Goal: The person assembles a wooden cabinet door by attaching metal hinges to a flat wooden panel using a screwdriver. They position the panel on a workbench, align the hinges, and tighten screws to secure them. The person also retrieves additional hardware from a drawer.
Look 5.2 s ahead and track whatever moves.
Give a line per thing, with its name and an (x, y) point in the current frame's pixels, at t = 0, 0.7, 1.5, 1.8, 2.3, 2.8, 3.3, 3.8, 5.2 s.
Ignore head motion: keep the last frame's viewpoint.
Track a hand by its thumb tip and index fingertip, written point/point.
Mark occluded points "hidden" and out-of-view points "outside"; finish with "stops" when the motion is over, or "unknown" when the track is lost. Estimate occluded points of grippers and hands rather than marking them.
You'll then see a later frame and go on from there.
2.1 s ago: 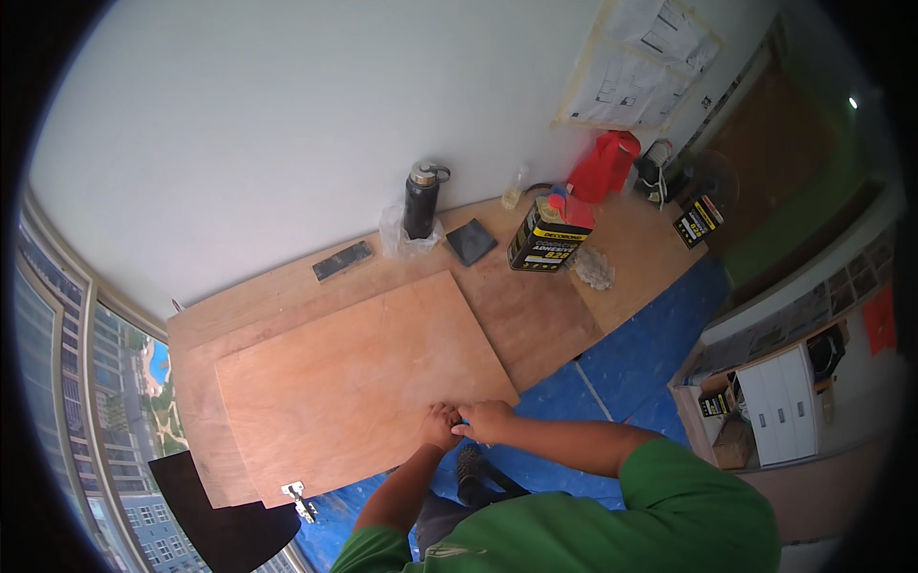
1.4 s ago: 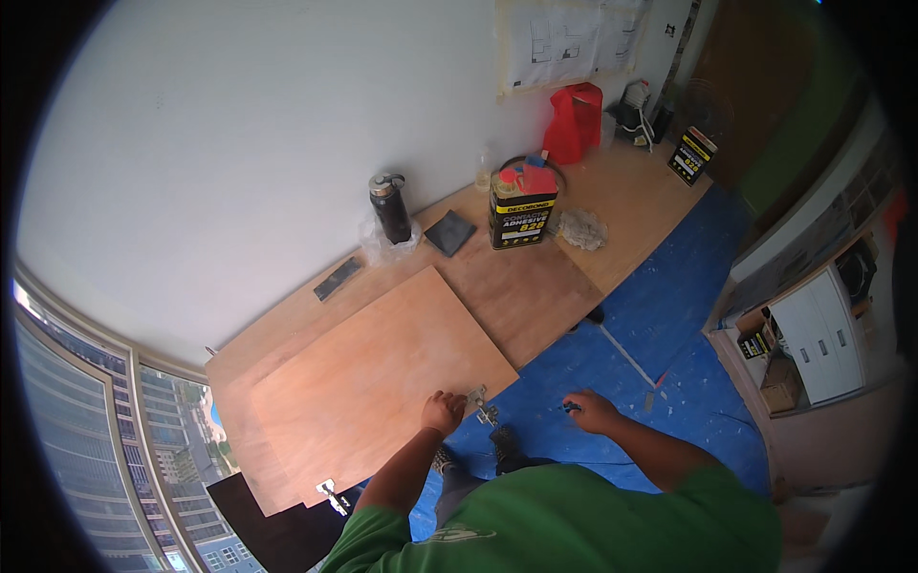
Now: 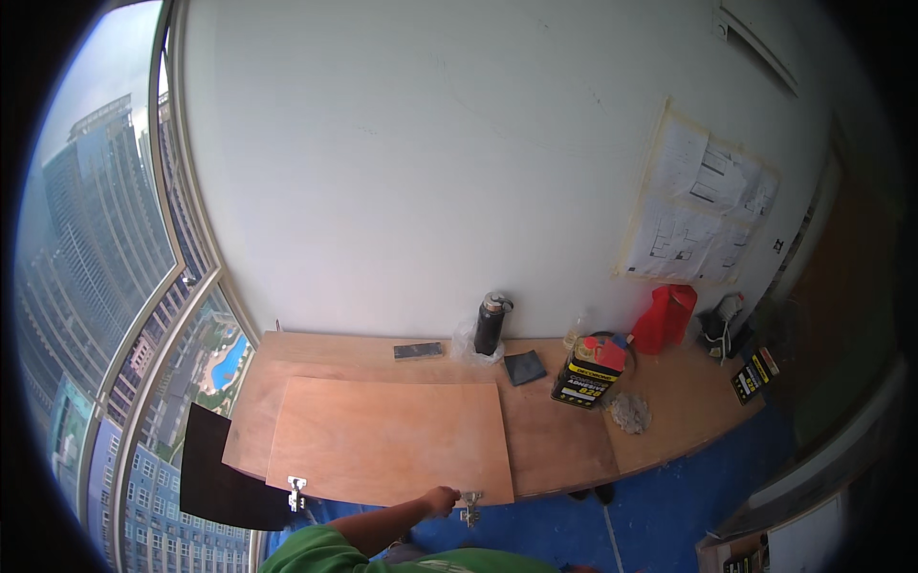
stubby blue and black screwdriver: (548, 562) (504, 484) (470, 506) (402, 502) (371, 528) outside outside outside hidden
left hand: (456, 502)/(456, 504) (483, 481)/(477, 484) (445, 499)/(455, 488) (368, 504)/(386, 497) (343, 512)/(363, 505) outside/(400, 564) outside (306, 572)/outside (256, 216)/(262, 221)
right hand: (563, 572)/(561, 572) (486, 488)/(483, 486) (452, 496)/(448, 497) (387, 505)/(384, 501) (363, 516)/(361, 508) (403, 572)/(397, 560) outside/(408, 565) outside (408, 548)/(416, 550)

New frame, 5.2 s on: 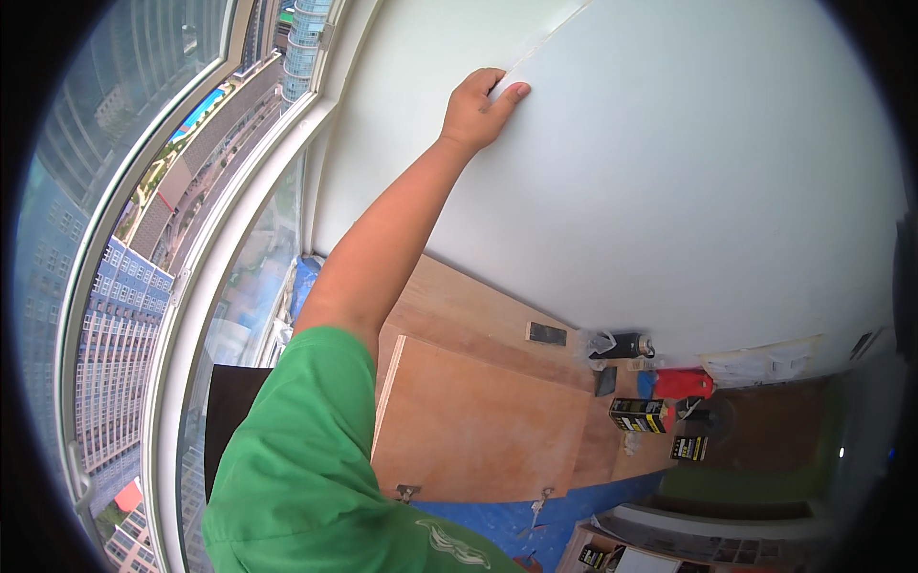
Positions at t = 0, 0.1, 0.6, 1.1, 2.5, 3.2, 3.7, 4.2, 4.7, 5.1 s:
stubby blue and black screwdriver: hidden hidden hidden hidden hidden (495, 549) (483, 545) (515, 545) (553, 543) (559, 555)
left hand: (528, 88)/(510, 90) (527, 93)/(509, 88) (559, 114)/(515, 74) (561, 61)/(540, 70) unknown
right hand: (509, 542)/(512, 542) (510, 543)/(512, 544) (512, 548)/(516, 549) (511, 548)/(514, 549) (494, 547)/(500, 548) (484, 552)/(488, 555) (470, 547)/(478, 544) (503, 550)/(502, 549) (543, 539)/(541, 539) (551, 553)/(546, 553)

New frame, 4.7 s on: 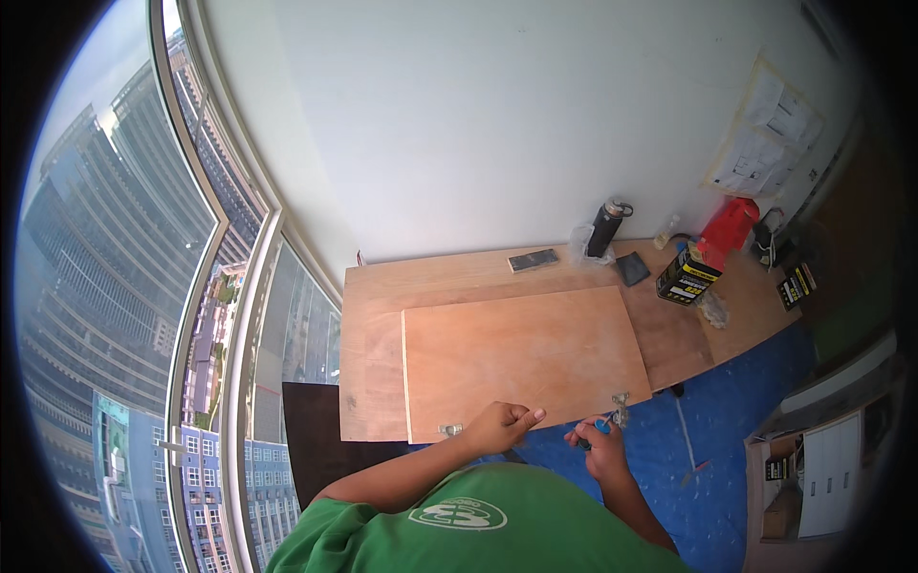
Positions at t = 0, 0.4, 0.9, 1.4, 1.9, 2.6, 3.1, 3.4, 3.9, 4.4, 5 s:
stubby blue and black screwdriver: (597, 430) (610, 442) (614, 455) (608, 454) (598, 452) (596, 449) (588, 450) (589, 447) (594, 454) (591, 455) (590, 475)
left hand: (538, 415)/(521, 438) (492, 471)/(501, 471) (546, 490)/(559, 483) (584, 468)/(605, 444) (570, 436)/(578, 427) (577, 441)/(581, 435) (572, 443)/(575, 431) (571, 441)/(571, 437) (581, 451)/(586, 439) (566, 425)/(571, 419) (498, 429)/(505, 436)
right hand: (578, 427)/(578, 429) (592, 440)/(589, 442) (597, 452)/(593, 453) (595, 449)/(590, 448) (586, 444)/(578, 446) (583, 439)/(572, 443) (577, 440)/(568, 441) (578, 439)/(571, 437) (586, 440)/(577, 449) (583, 437)/(575, 447) (577, 480)/(580, 477)

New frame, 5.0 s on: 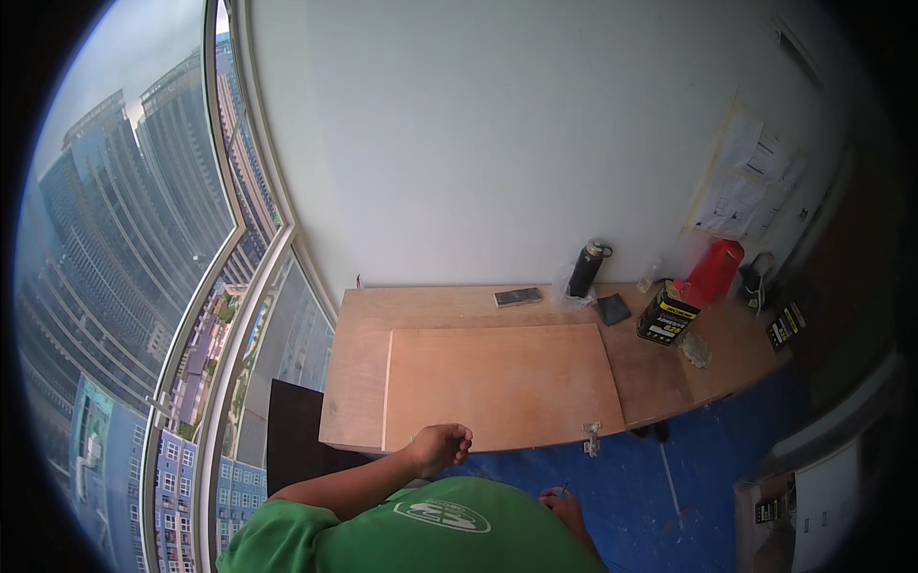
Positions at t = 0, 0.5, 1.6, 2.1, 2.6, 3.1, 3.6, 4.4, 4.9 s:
stubby blue and black screwdriver: (554, 494) (549, 498) (449, 458) (446, 452) (445, 454) hidden hidden hidden hidden
left hand: (462, 433)/(468, 439) (448, 451)/(441, 471) (416, 466)/(410, 477) (413, 465)/(406, 462) (415, 462)/(405, 462) (408, 454)/(396, 456) (408, 456)/(404, 459) (413, 454)/(412, 459) (434, 459)/(438, 456)
right hand: (540, 498)/(544, 496) (537, 489)/(541, 494) (444, 458)/(457, 459) (442, 453)/(453, 457) (442, 446)/(445, 458) (424, 448)/(430, 451) (421, 458)/(427, 454) (427, 462)/(433, 463) (412, 441)/(430, 432)

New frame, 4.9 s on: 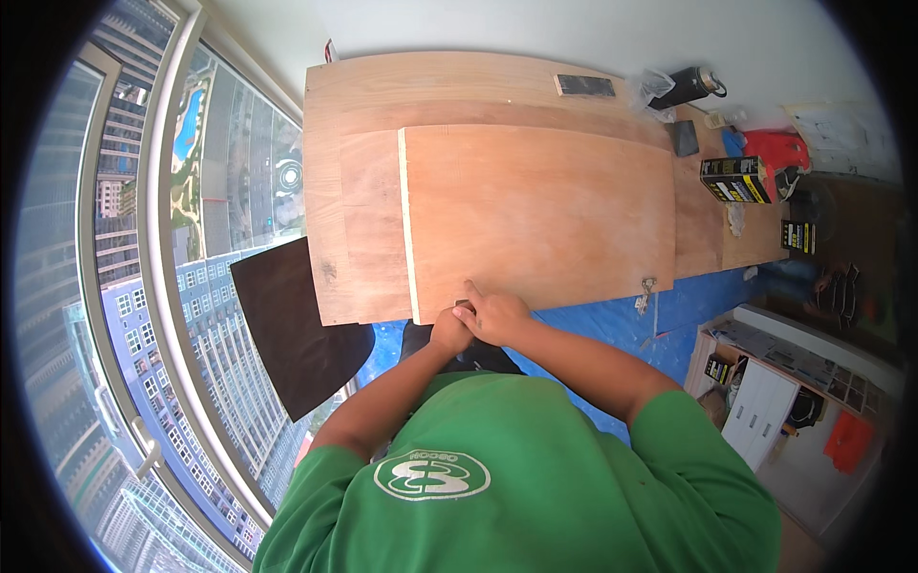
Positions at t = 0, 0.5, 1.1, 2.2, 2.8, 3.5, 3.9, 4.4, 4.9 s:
left hand: (480, 319)/(481, 310) (488, 319)/(487, 306) (471, 319)/(469, 326) (478, 310)/(479, 329) (471, 297)/(481, 301) (468, 283)/(478, 285) unknown
right hand: (459, 312)/(473, 285) (475, 310)/(492, 327) (492, 315)/(503, 308) (493, 320)/(497, 316) (473, 321)/(495, 313) (475, 323)/(473, 313) (465, 316)/(469, 310) (473, 304)/(463, 307) (478, 312)/(474, 305)

